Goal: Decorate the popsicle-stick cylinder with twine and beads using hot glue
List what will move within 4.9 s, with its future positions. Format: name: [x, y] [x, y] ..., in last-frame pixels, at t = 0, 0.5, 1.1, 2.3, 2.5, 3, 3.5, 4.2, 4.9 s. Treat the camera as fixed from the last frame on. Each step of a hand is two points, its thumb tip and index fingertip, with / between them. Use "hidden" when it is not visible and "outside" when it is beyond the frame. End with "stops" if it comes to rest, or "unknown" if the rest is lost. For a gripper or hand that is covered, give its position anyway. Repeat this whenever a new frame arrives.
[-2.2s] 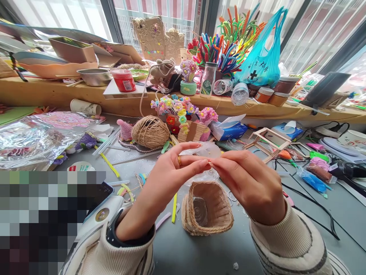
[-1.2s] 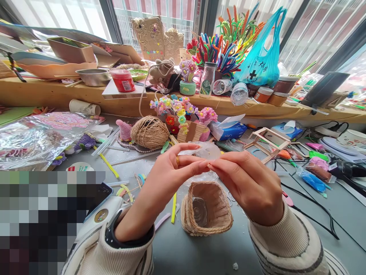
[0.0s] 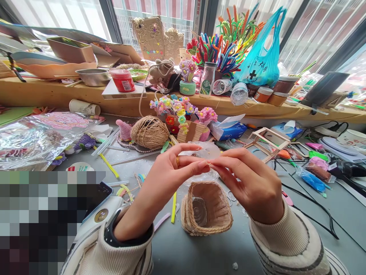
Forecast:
right hand: [216, 164]/[212, 163] [216, 164]/[211, 161] [216, 165]/[209, 159] [213, 166]/[206, 158] [212, 166]/[206, 159] [213, 166]/[206, 158] [212, 166]/[206, 159] [215, 167]/[205, 161] [214, 165]/[207, 158]

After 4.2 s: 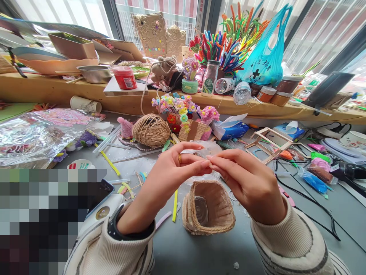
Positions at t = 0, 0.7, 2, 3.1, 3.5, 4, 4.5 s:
twine-trimmed popsicle-stick cylinder: [208, 208] [208, 208] [208, 208] [208, 208] [208, 208] [202, 199] [191, 186]
small cream bead: [210, 161] [209, 160] [210, 158] [216, 155] [226, 151] [232, 151] [206, 167]
left hand: [213, 162]/[204, 149] [210, 160]/[201, 147] [207, 162]/[208, 148] [206, 162]/[201, 144] [208, 250]/[203, 167] [195, 176]/[198, 160] [179, 166]/[179, 162]
right hand: [218, 167]/[209, 160] [217, 164]/[211, 157] [213, 163]/[209, 162] [220, 157]/[217, 156] [230, 153]/[226, 152] [237, 154]/[233, 154] [214, 170]/[207, 170]

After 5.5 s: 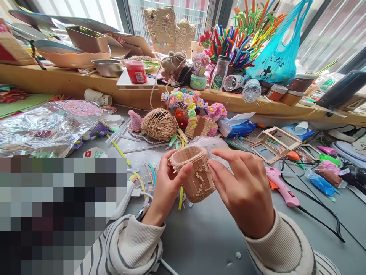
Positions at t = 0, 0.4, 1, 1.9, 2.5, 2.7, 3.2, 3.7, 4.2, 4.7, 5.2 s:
left hand: [192, 160]/[181, 152] [192, 163]/[178, 151] [192, 166]/[176, 151] [192, 166]/[176, 150] [194, 167]/[177, 150] stops
right hand: [215, 166]/[208, 163] [215, 165]/[209, 162] [215, 165]/[210, 162] [214, 166]/[210, 163] [214, 165]/[211, 163] [215, 166]/[211, 164] [216, 166]/[211, 164] [215, 165]/[211, 163] [215, 165]/[212, 163] [215, 173]/[209, 153] [208, 207]/[198, 165]

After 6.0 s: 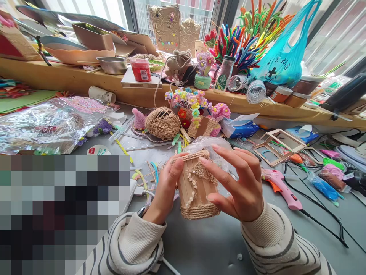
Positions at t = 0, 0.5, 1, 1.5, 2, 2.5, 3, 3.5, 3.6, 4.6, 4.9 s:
twine-trimmed popsicle-stick cylinder: [197, 185] [198, 178] [198, 178] [200, 168] [192, 160] [192, 161] [192, 161] [192, 161] [192, 161] [197, 168] [205, 196]
left hand: [177, 157]/[189, 155] [179, 158]/[185, 152] [176, 156]/[186, 150] [193, 175]/[199, 157] [201, 173]/[182, 151] [205, 178]/[182, 154] [205, 178]/[183, 154] [205, 177]/[183, 154] [205, 177]/[183, 154] [192, 177]/[190, 154] [184, 182]/[205, 168]
right hand: [210, 200]/[202, 163] [212, 190]/[210, 150] [205, 185]/[204, 154] [213, 170]/[206, 151] [216, 179]/[217, 140] [215, 188]/[214, 140] [210, 189]/[212, 142] [208, 189]/[212, 142] [208, 190]/[212, 142] [224, 176]/[232, 133] [237, 173]/[226, 149]

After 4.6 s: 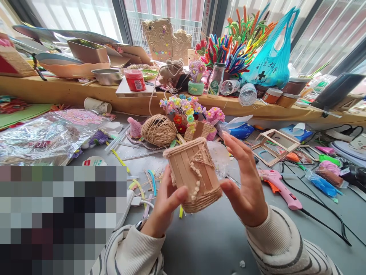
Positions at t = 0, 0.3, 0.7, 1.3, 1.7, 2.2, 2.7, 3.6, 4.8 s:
twine-trimmed popsicle-stick cylinder: [193, 175] [201, 203] [208, 210] [209, 208] [209, 208] [209, 208] [209, 208] [209, 208] [209, 205]
left hand: [188, 185]/[186, 160] [180, 191]/[202, 174] unknown
right hand: [218, 182]/[224, 138] [230, 178]/[219, 154] [231, 190]/[222, 179] [229, 193]/[224, 181] [228, 191]/[225, 182] [230, 186]/[224, 182] [224, 184]/[223, 185] [230, 177]/[221, 179] [228, 174]/[219, 175]

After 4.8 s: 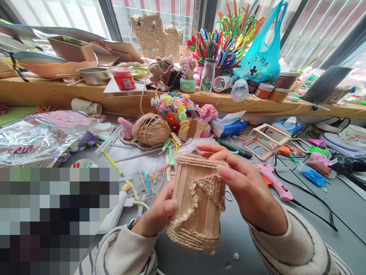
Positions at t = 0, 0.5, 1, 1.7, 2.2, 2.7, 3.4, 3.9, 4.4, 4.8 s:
twine-trimmed popsicle-stick cylinder: [197, 202] [194, 192] [194, 193] [194, 193] [194, 192] [195, 193] [195, 191] [183, 171] [176, 163] [188, 181]
small cream bead: hidden hidden [215, 165] [214, 165] [212, 166] [214, 165] [216, 164] [223, 150] hidden hidden
right hand: [214, 170]/[207, 172] [227, 175]/[220, 167] [225, 168]/[219, 167] [226, 168]/[221, 168] [224, 169]/[220, 170] [224, 169]/[221, 171] [226, 168]/[222, 168] [228, 159]/[225, 158] [232, 179]/[226, 176] [221, 170]/[211, 146]

